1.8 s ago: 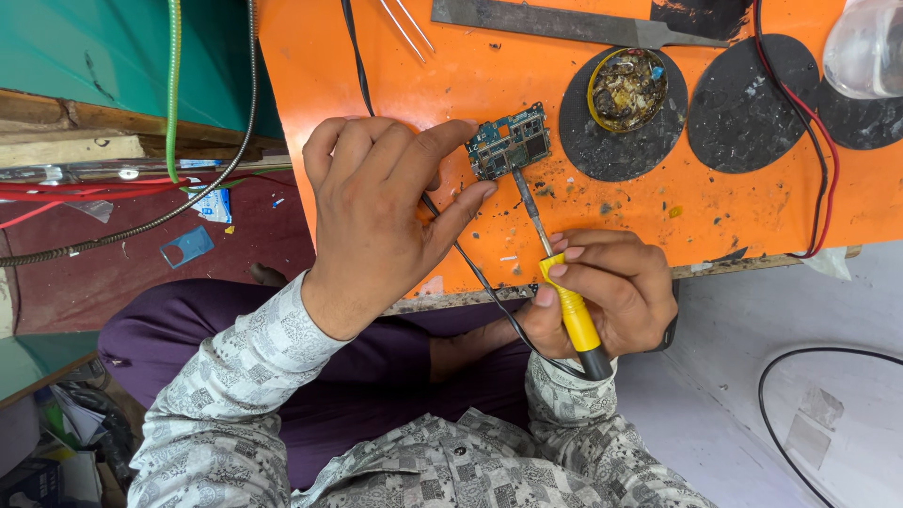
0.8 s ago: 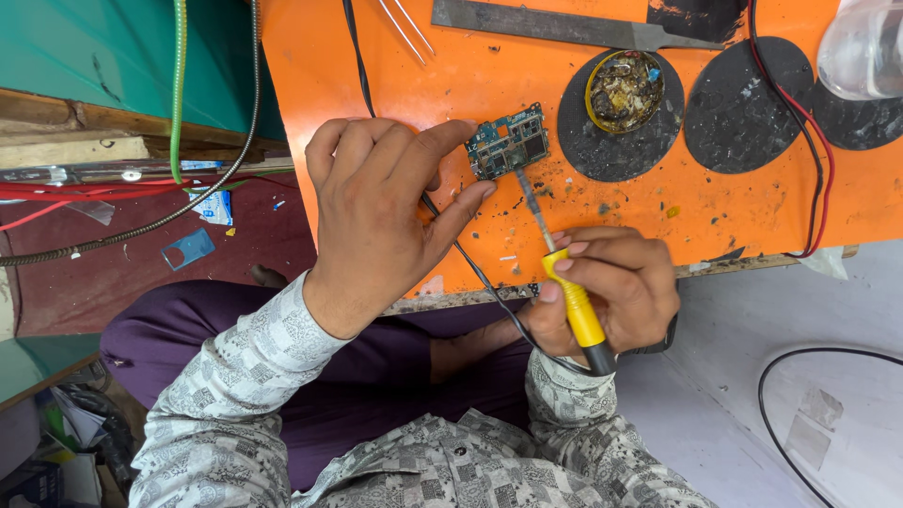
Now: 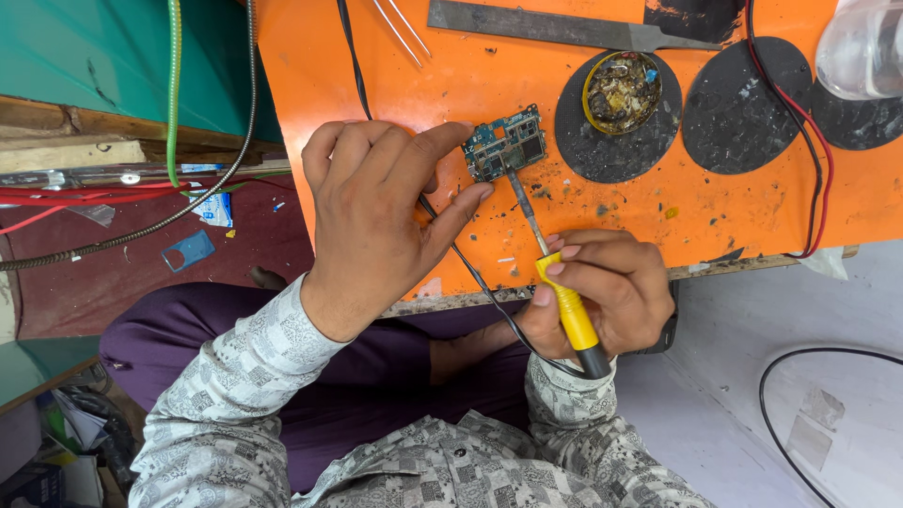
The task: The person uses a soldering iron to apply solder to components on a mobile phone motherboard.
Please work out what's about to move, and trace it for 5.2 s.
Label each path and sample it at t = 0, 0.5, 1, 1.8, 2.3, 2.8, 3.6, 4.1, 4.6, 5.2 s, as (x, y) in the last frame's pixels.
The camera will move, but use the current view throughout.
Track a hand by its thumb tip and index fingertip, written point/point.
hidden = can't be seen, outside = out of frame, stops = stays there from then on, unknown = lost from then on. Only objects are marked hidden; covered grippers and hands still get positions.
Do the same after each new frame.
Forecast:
right hand: (536, 278)/(555, 267) (537, 278)/(556, 267) (542, 275)/(561, 261) (544, 275)/(563, 258) (543, 277)/(568, 256) (548, 266)/(568, 253) (545, 265)/(566, 253) (551, 266)/(572, 250) (552, 263)/(573, 247) (540, 271)/(556, 255)

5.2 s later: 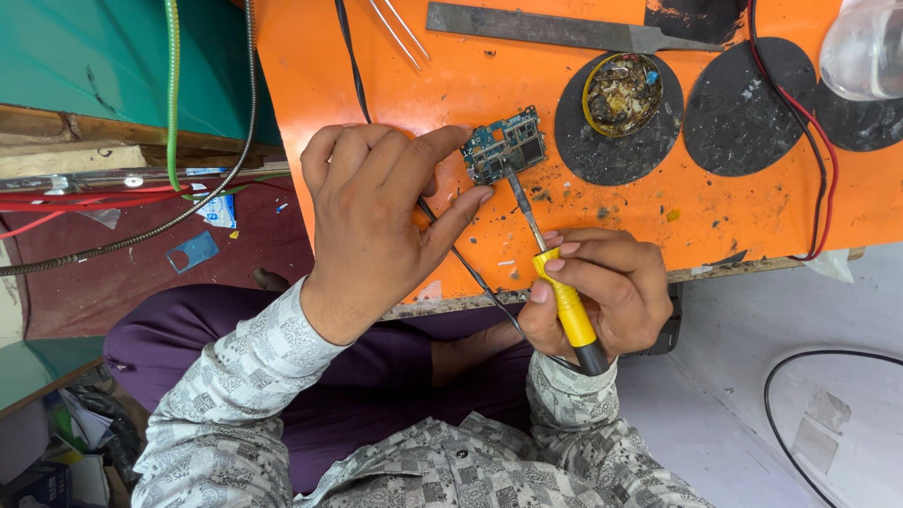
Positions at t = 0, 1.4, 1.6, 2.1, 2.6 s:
yellow-handled soldering iron: (555, 270) (567, 263) (564, 265) (565, 268) (584, 275)
right hand: (540, 275)/(556, 259) (555, 265)/(572, 250) (551, 268)/(571, 253) (547, 273)/(568, 257) (553, 297)/(582, 298)

